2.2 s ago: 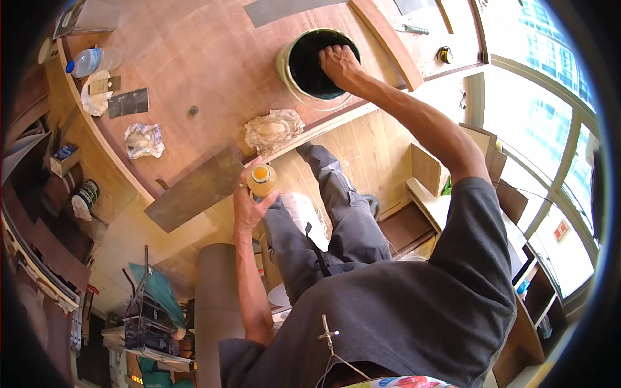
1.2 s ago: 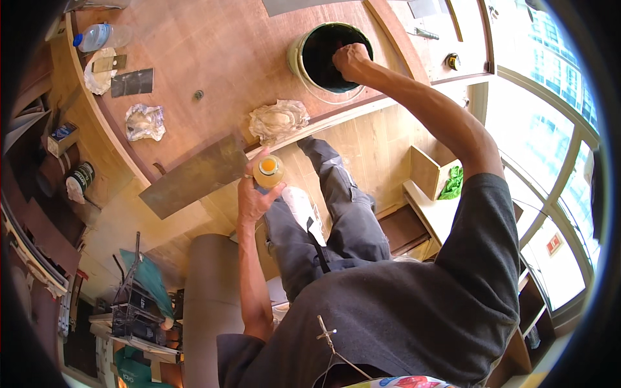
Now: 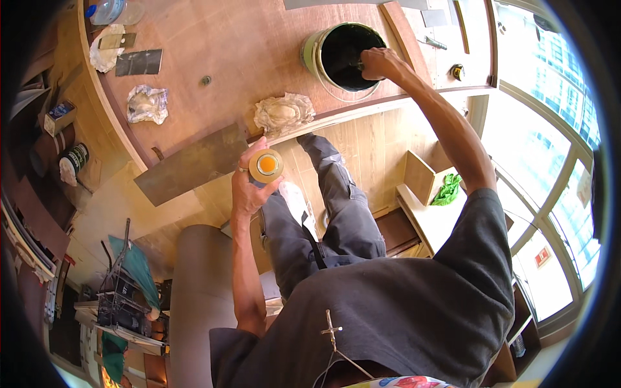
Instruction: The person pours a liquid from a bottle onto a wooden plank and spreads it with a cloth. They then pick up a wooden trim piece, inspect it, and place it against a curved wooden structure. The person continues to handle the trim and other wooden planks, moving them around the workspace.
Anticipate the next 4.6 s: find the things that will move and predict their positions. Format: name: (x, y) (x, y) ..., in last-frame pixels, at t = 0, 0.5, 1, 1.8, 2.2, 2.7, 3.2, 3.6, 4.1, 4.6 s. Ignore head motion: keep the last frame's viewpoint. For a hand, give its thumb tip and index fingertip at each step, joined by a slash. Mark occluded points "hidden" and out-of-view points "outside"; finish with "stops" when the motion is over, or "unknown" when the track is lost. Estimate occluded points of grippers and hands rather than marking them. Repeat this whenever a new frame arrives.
small bottle of yellow-orange liquid: (266, 167) (260, 173) (258, 169) (203, 182) (199, 176) (170, 189) (271, 248) (285, 288) (276, 310) (225, 325)
small dark bottle cap: (206, 81) (206, 81) (206, 81) (206, 81) (185, 104) (129, 199) (294, 357) (310, 366) outside (229, 375)
left hand: (281, 176)/(263, 146) (279, 182)/(261, 152) (276, 177)/(251, 151) (207, 196)/(182, 174) (200, 196)/(173, 174) (185, 225)/(154, 198) (300, 289)/(261, 274) (321, 318)/(288, 312) (311, 337)/(276, 334) (253, 347)/(221, 345)
right hand: (371, 71)/(369, 69) (360, 57)/(363, 48) (247, 88)/(240, 75) (228, 78)/(217, 65) (225, 77)/(223, 70) (142, 212)/(119, 183) (317, 359)/(288, 369) (326, 371)/(305, 376) outside (246, 381)/(222, 378)

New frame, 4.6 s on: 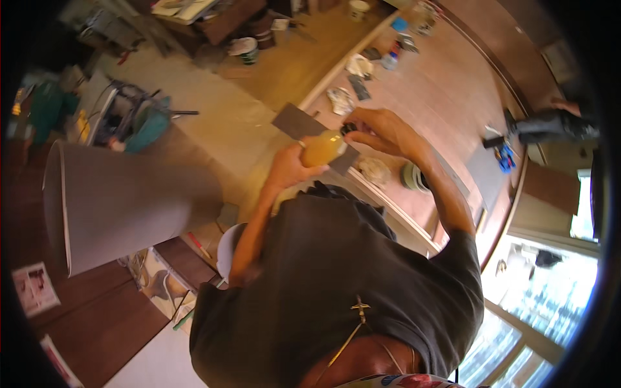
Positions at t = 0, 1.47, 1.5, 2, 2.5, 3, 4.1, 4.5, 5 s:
small bottle of yellow-orange liquid: (324, 148) (270, 146) (271, 145) (345, 116) (363, 133) stops
small dark bottle cap: (348, 129) (281, 117) (284, 115) (354, 113) (368, 133) (369, 125) stops
short brown wooden trim strip: (315, 114) (315, 114) (315, 114) (315, 114) (315, 114) (315, 114) (325, 98) (244, 81) (190, 57)
left hand: (327, 168)/(319, 141) (276, 159)/(266, 142) (278, 158)/(269, 141) (273, 154)/(263, 135) (254, 193)/(243, 191) (235, 187)/(227, 185) (240, 145)/(239, 144) (247, 96)/(247, 82) (197, 68)/(204, 68)
right hand: (351, 141)/(349, 122) (278, 130)/(282, 122) (279, 131)/(282, 122) (349, 119)/(353, 116) (365, 138)/(369, 135) (334, 112)/(338, 108) (341, 104)/(342, 107) (262, 95)/(263, 95) (209, 63)/(213, 64)

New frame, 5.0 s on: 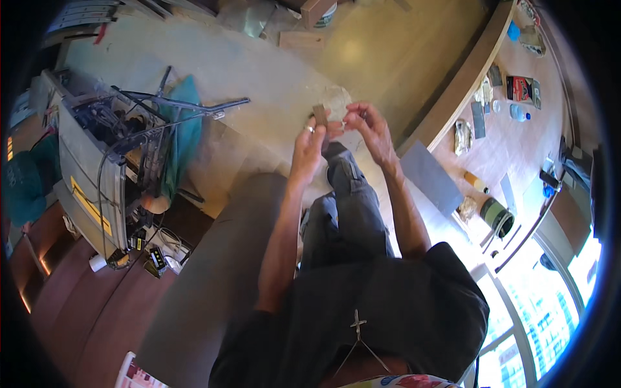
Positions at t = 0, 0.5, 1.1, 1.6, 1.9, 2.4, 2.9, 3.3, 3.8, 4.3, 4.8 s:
short brown wooden trim strip: (320, 117) (286, 39) (299, 25) (292, 17) (286, 24) (293, 21) stops
left hand: (324, 127)/(326, 113) (294, 59)/(305, 54) (299, 49)/(301, 45) (303, 41)/(301, 31) (305, 32)/(303, 24) (309, 20)/(308, 10) (313, 17)/(312, 5) (311, 17)/(311, 7) (313, 16)/(310, 7) stops
right hand: (351, 116)/(348, 108) (302, 53)/(302, 49) (313, 44)/(317, 41) (310, 34)/(319, 29) (314, 25)/(319, 23) (319, 12)/(324, 9) (323, 10)/(327, 8) (322, 9)/(326, 7) (323, 10)/(327, 7) (324, 9)/(327, 7) (321, 8)/(321, 5)

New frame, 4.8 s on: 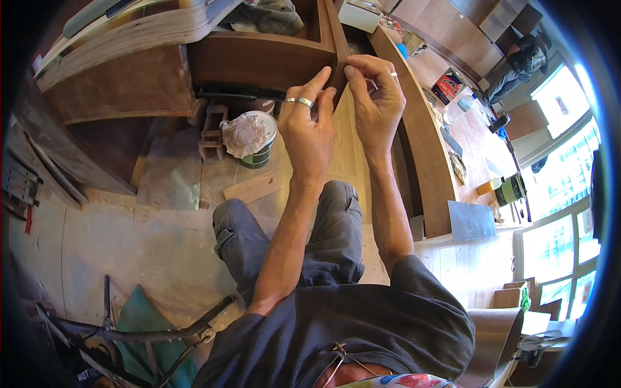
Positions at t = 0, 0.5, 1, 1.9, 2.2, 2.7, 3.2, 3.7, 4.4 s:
short brown wooden trim strip: (339, 82) (339, 83) (340, 82) (333, 100) (334, 97) (336, 93) (335, 90) (332, 96) (329, 100)
left hand: (330, 91)/(324, 67) (333, 90)/(327, 76) (330, 90)/(331, 78) (339, 116)/(326, 92) (342, 114)/(327, 95) (335, 115)/(327, 95) (333, 112)/(328, 91) (333, 110)/(324, 90) (320, 129)/(314, 119)
right hand: (350, 68)/(351, 61) (350, 68)/(351, 61) (347, 67)/(352, 63) (341, 66)/(360, 56) (341, 66)/(359, 56) (340, 65)/(357, 55) (338, 64)/(357, 53) (336, 74)/(360, 53) (336, 75)/(360, 54)

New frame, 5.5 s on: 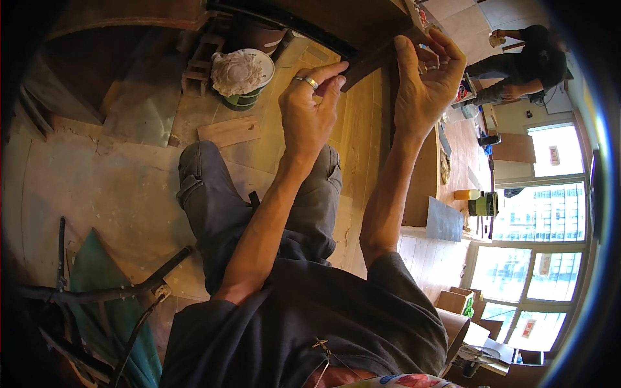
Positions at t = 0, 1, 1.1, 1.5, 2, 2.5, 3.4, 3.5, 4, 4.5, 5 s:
short brown wooden trim strip: (374, 61) (376, 50) (373, 52) (370, 53) (369, 53) (364, 48) (363, 51) (366, 51) (370, 53) (379, 53) (378, 44)
left hand: (342, 78)/(344, 67) (337, 75)/(340, 64) (343, 55)/(351, 44) outside outside (382, 44)/outside (391, 47)/outside (392, 46)/outside (394, 43)/outside (419, 37)/outside (413, 27)/outside
right hand: (396, 41)/(432, 32) (341, 68)/(372, 57) (348, 60)/(375, 52) (387, 27)/(397, 31) (378, 20)/(392, 32) (333, 68)/(355, 68) (325, 63)/(356, 65) (330, 61)/(359, 65) (329, 65)/(363, 65) (338, 65)/(357, 66) (384, 25)/(387, 38)

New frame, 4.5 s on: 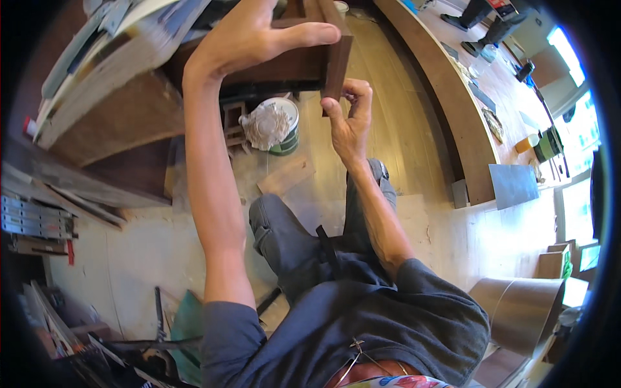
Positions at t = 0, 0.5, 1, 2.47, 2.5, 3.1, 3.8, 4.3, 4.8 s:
short brown wooden trim strip: (336, 73) (327, 68) (300, 61) (303, 81) (303, 80) (301, 91) (311, 90) (297, 92) (312, 84)
left hand: (340, 45)/outside (333, 37)/outside (322, 46)/outside (318, 59)/outside (317, 59)/outside (314, 72)/outside (310, 72)/outside (306, 77)/outside (315, 75)/outside
right hand: (318, 99)/(338, 88) (323, 45)/(338, 52) (296, 75)/(322, 62) (298, 117)/(319, 96) (297, 116)/(319, 94) (288, 119)/(317, 93) (295, 124)/(316, 93) (291, 130)/(309, 95) (308, 107)/(320, 89)

